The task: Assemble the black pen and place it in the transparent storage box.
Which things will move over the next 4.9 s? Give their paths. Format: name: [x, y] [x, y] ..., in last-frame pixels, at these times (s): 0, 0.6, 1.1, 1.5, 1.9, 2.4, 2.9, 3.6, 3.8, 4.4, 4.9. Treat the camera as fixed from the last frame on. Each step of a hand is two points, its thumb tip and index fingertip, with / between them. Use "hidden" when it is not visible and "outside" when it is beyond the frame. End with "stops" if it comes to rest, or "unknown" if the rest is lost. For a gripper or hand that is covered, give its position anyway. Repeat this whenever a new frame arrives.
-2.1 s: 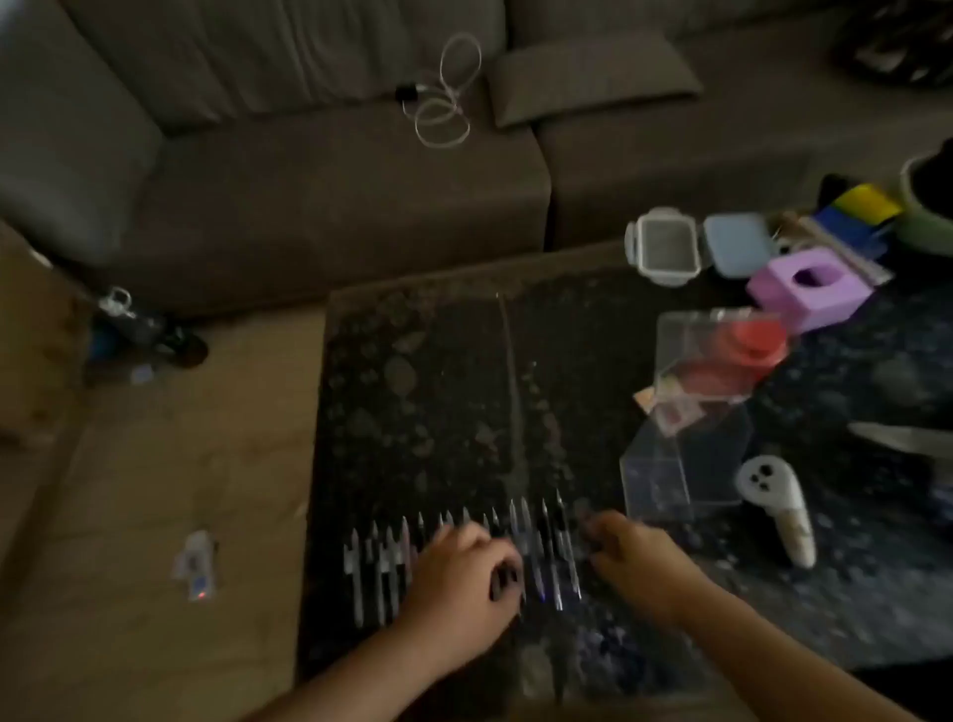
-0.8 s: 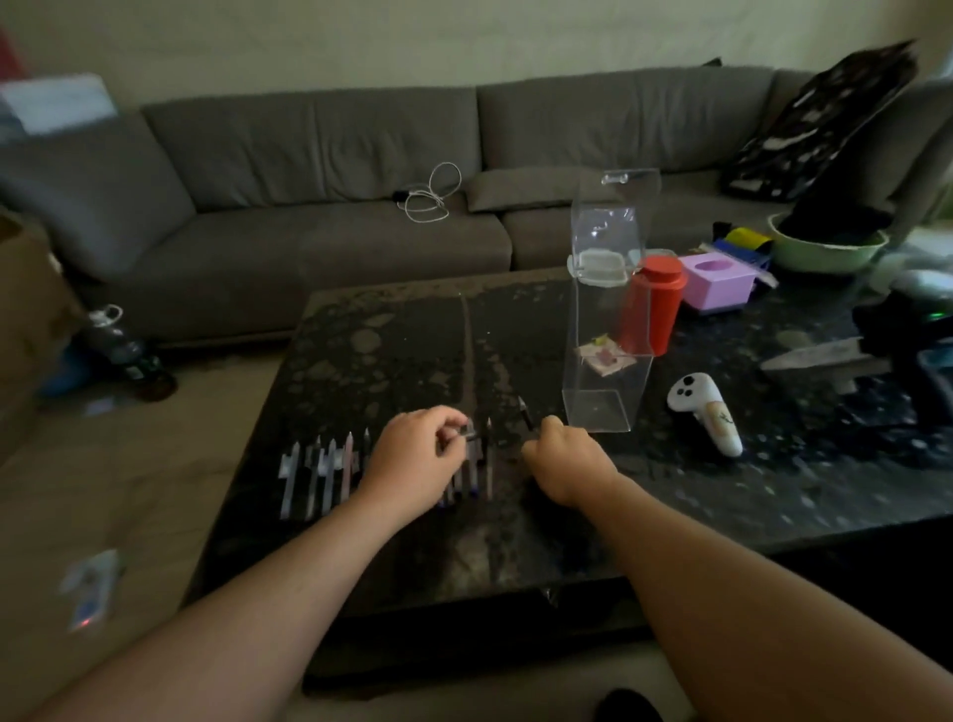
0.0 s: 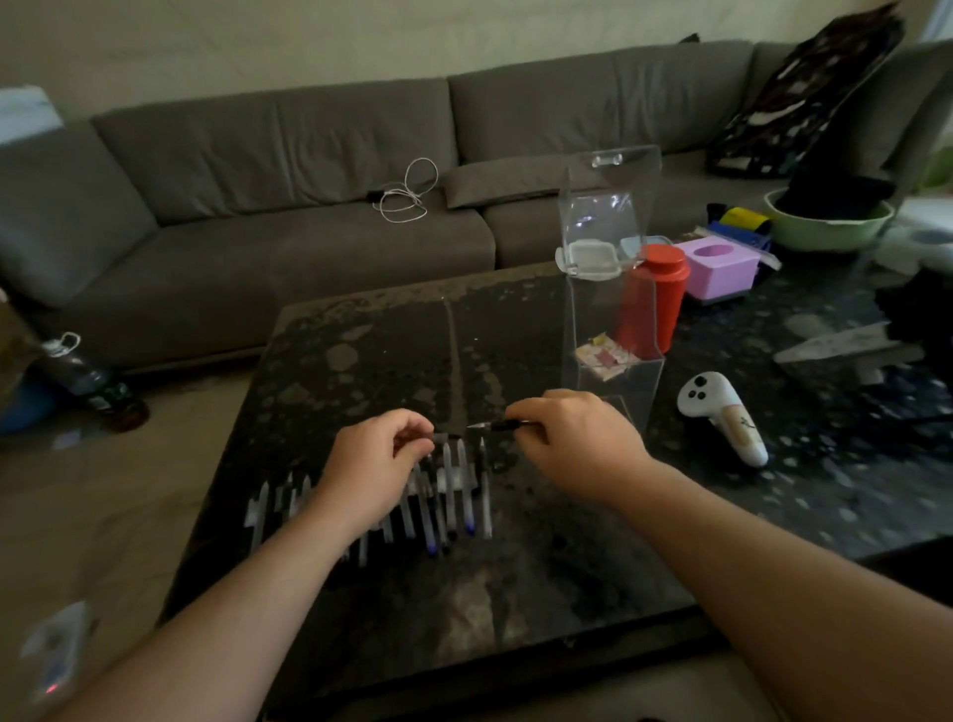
black pen: [511, 426] [492, 432] [486, 440] [485, 429] [468, 429] [478, 438] [599, 274] [574, 413] stops
black pen: [485, 490] [485, 490] [485, 490] [485, 490] [485, 490] [485, 490] [485, 490] [485, 490] [485, 490] [520, 486] [529, 436]
clear pen cap: [441, 436] [443, 434] [450, 433] [444, 426] [453, 424] [474, 436] hidden hidden hidden hidden hidden
clear pen cap: hidden hidden hidden hidden hidden hidden hidden hidden hidden [481, 475] [472, 445]
left hand: [429, 438]/[435, 429] [436, 436]/[439, 425] [440, 433]/[446, 422] [428, 428]/[439, 418] [435, 420]/[446, 414] [462, 434]/[472, 421] [485, 436]/[495, 428] [467, 458]/[477, 449] [475, 469]/[477, 454] [485, 479]/[485, 450] [461, 442]/[471, 436]
right hand: [520, 423]/[499, 412] [498, 429]/[487, 418] [488, 439]/[477, 426] [493, 428]/[480, 420] [481, 424]/[469, 417] [485, 432]/[477, 430] [622, 254]/[631, 226] [603, 357]/[594, 297] [541, 392]/[519, 359] [509, 483]/[512, 476] [534, 441]/[531, 439]

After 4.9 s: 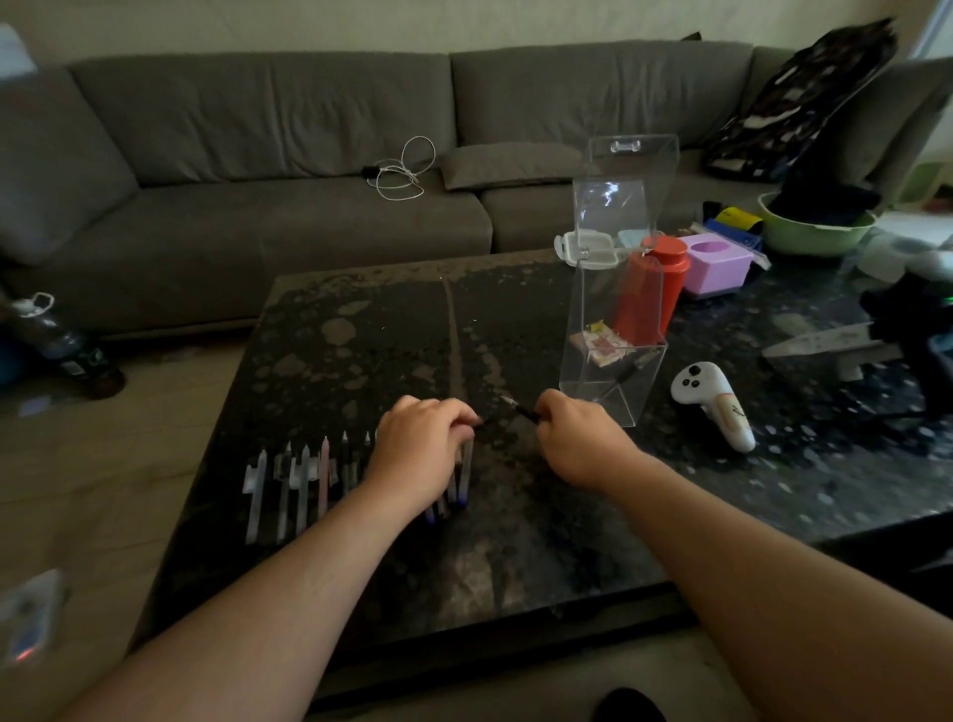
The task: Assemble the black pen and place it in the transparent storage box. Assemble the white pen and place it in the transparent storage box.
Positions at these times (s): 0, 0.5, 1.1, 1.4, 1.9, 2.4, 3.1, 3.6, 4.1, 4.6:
black pen: [530, 415] [512, 412] [494, 407] [490, 409] [501, 401] [621, 317] [590, 371] stops
white pen with blue end: [465, 469] [465, 469] [465, 469] [465, 469] [465, 469] [465, 469] [465, 469] [474, 460] [503, 443] [511, 416]
clear pen cap: [476, 421] [452, 411] [465, 410] [462, 409] [476, 396] hidden hidden hidden hidden hidden
white pen cap: hidden hidden hidden hidden hidden hidden hidden hidden [458, 445] [459, 416]
left hand: [466, 418]/[475, 412] [446, 408]/[455, 398] [453, 412]/[464, 404] [445, 413]/[453, 402] [472, 399]/[476, 373] [484, 421]/[494, 407] [477, 427]/[488, 420] [459, 449]/[453, 426] [478, 459]/[459, 426] [456, 412]/[458, 409]
right hand: [537, 419]/[533, 418] [504, 408]/[507, 408] [498, 411]/[497, 400] [490, 407]/[496, 405] [486, 402]/[487, 406] [607, 327]/[625, 295] [611, 350]/[596, 308] [478, 470]/[461, 460] [503, 466]/[503, 457] [517, 438]/[514, 410]

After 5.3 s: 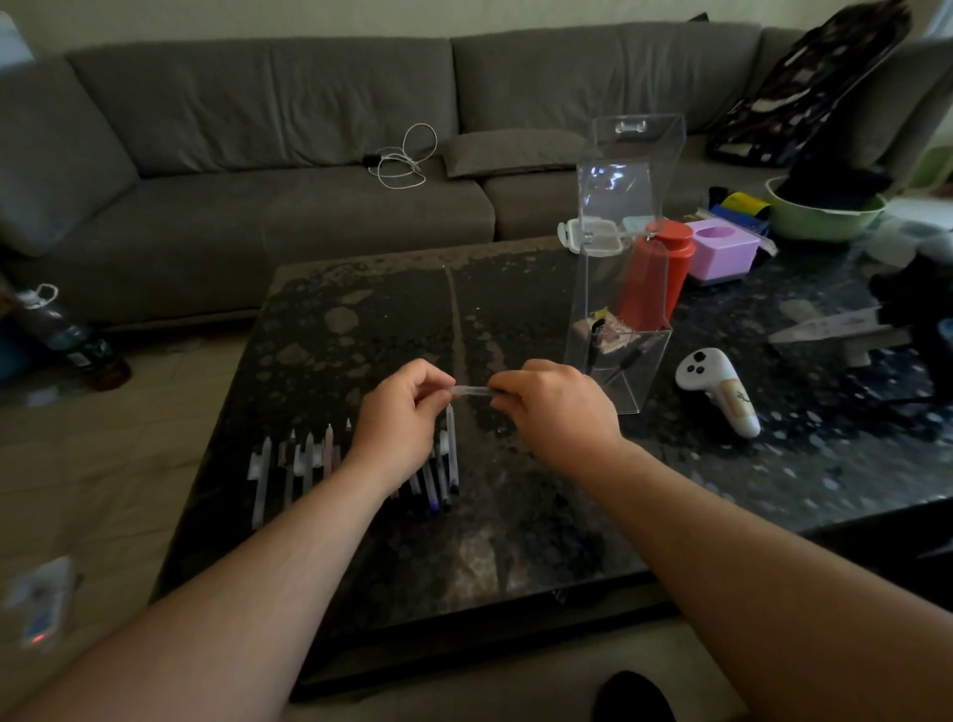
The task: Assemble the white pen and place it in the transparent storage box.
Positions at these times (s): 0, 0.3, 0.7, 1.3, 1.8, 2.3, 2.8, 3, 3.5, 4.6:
white pen with blue end: [485, 392] [482, 392] [473, 397] [516, 321] [628, 330] [606, 360] stops
white pen: [453, 451] [453, 451] [453, 451] [453, 451] [453, 451] [453, 451] [453, 451] [455, 446] [494, 423] [490, 410]
white pen cap: [460, 392] [466, 390] [461, 394] [499, 314] [645, 289] hidden hidden hidden hidden hidden
white pen cap: hidden hidden hidden hidden hidden hidden hidden hidden [460, 441] [464, 405]
left hand: [444, 389]/[455, 387] [451, 380]/[460, 381] [445, 386]/[457, 384] [469, 394]/[476, 374] [498, 422]/[508, 407] [508, 430]/[519, 421] [437, 421]/[436, 412] [452, 432]/[446, 416] [470, 441]/[457, 430] [452, 397]/[460, 397]
right hand: [495, 394]/[489, 387] [488, 389]/[495, 405] [480, 391]/[478, 405] [513, 330]/[508, 331] [630, 303]/[641, 263] [634, 333]/[606, 288] [477, 439]/[459, 421] [458, 463]/[432, 443] [507, 441]/[506, 430] [492, 408]/[489, 408]

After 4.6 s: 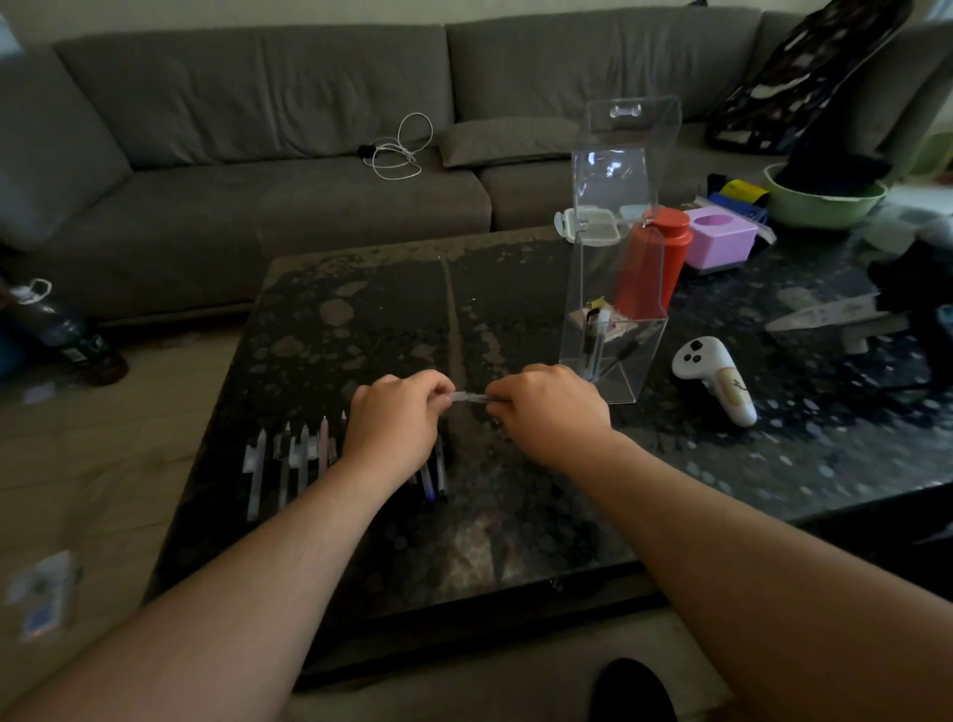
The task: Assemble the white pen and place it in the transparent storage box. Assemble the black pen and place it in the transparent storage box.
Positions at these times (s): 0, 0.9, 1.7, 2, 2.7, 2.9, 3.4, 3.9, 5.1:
white pen: [482, 399] [477, 391] [642, 286] [614, 325] [575, 326] stops
black pen: [438, 459] [438, 459] [438, 459] [438, 459] [438, 459] [438, 459] [465, 422] [500, 401] [472, 393]
white pen cap: [459, 396] [467, 390] [651, 257] [625, 289] hidden hidden hidden hidden hidden
clear pen cap: hidden hidden hidden hidden hidden hidden [438, 432] [441, 422] [454, 392]
left hand: [447, 388]/[455, 388] [451, 385]/[464, 383] [507, 401]/[509, 389] [509, 408]/[513, 393] [394, 403]/[424, 390] [417, 410]/[412, 403] [447, 438]/[448, 412] [447, 416]/[452, 403] [440, 384]/[447, 385]
right hand: [487, 398]/[484, 399] [475, 386]/[490, 393] [647, 260]/[652, 260] [624, 298]/[625, 272] [506, 379]/[490, 363] [450, 450]/[436, 438] [468, 441]/[474, 433] [506, 413]/[502, 399] [474, 383]/[472, 383]

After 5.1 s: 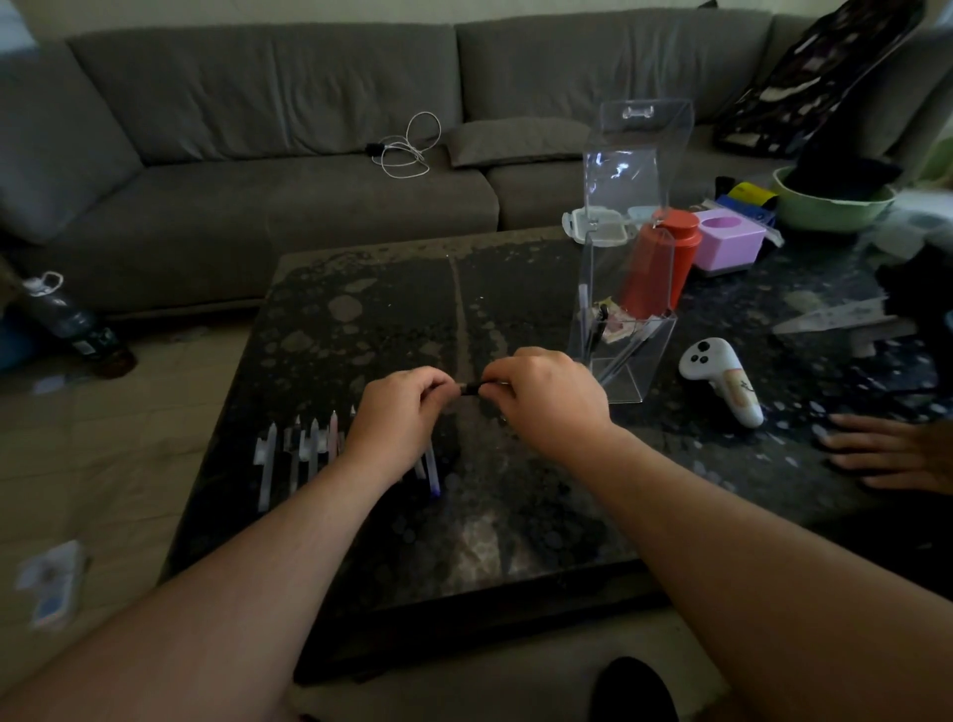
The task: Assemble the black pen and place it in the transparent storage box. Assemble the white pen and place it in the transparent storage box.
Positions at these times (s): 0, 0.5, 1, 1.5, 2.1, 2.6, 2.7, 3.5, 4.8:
black pen: [482, 389] [484, 389] [494, 385] [636, 267] [598, 338] [607, 335] stops
white pen with blue end: [432, 469] [432, 469] [432, 469] [432, 469] [432, 469] [432, 469] [432, 469] [463, 421] [470, 393]
white pen cap: hidden hidden hidden hidden hidden hidden hidden [443, 442] [456, 391]
left hand: [449, 380]/[456, 382] [450, 388]/[460, 379] [466, 381]/[481, 367] [479, 383]/[491, 377] [495, 387]/[503, 380] [429, 401]/[435, 393] [428, 416]/[422, 402] [444, 435]/[443, 424] [447, 388]/[456, 383]
right hand: [483, 380]/[481, 380] [489, 383]/[481, 380] [484, 381]/[486, 386] [630, 281]/[642, 265] [614, 302]/[610, 292] [507, 364]/[495, 335] [466, 411]/[456, 393] [484, 435]/[485, 428] [469, 389]/[471, 387]

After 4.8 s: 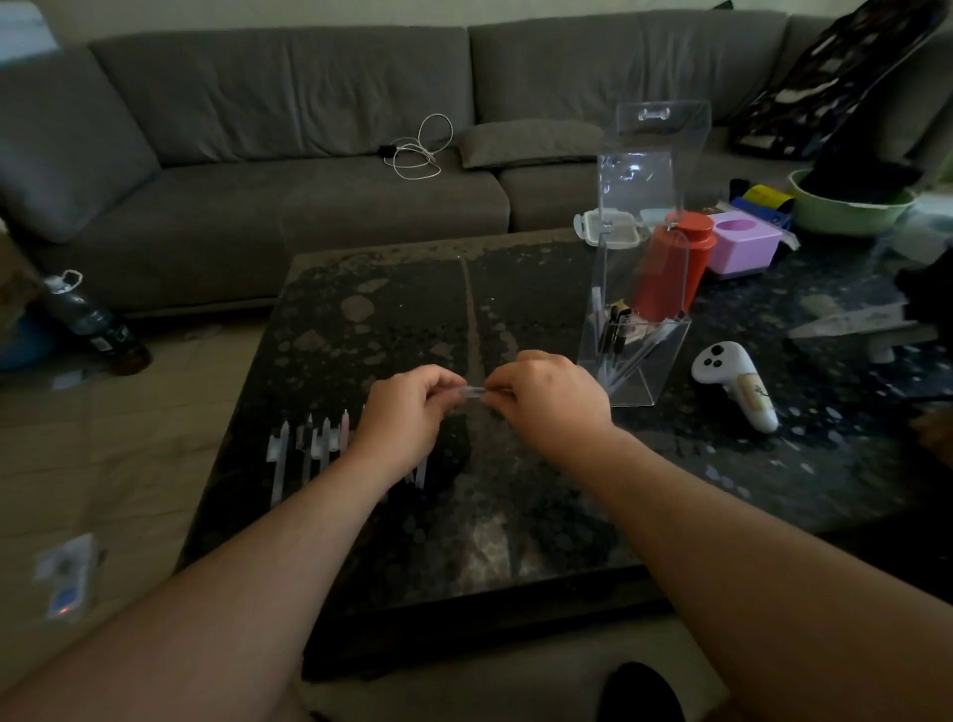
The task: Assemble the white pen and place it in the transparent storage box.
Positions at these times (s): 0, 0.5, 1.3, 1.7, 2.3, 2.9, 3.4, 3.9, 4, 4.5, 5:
white pen with blue end: [484, 393] [483, 390] [694, 251] [626, 337] [609, 346] stops
white pen: [421, 470] [421, 470] [421, 470] [421, 470] [421, 470] [443, 419] [482, 398] stops
white pen cap: [468, 392] [470, 389] [722, 210] [631, 301] hidden hidden hidden hidden hidden hidden hidden
white pen cap: hidden hidden hidden hidden hidden [416, 430] [434, 408] [443, 392] [444, 394] [445, 386] [458, 387]
left hand: [459, 388]/[467, 384] [457, 382]/[473, 382] [513, 402]/[516, 393] [519, 410]/[523, 400] [424, 395]/[435, 398] [433, 434]/[413, 419] [439, 405]/[420, 418] [442, 393]/[444, 382] [441, 396]/[445, 384] [441, 389]/[445, 380] [450, 386]/[457, 379]
right hand: [481, 390]/[483, 388] [478, 388]/[481, 390] [706, 217]/[707, 219] [627, 296]/[629, 270] [528, 372]/[508, 361] [430, 451]/[441, 444] [499, 447]/[494, 411] [489, 392]/[481, 387] [492, 387]/[483, 381] [486, 383]/[480, 376] [483, 391]/[493, 383]

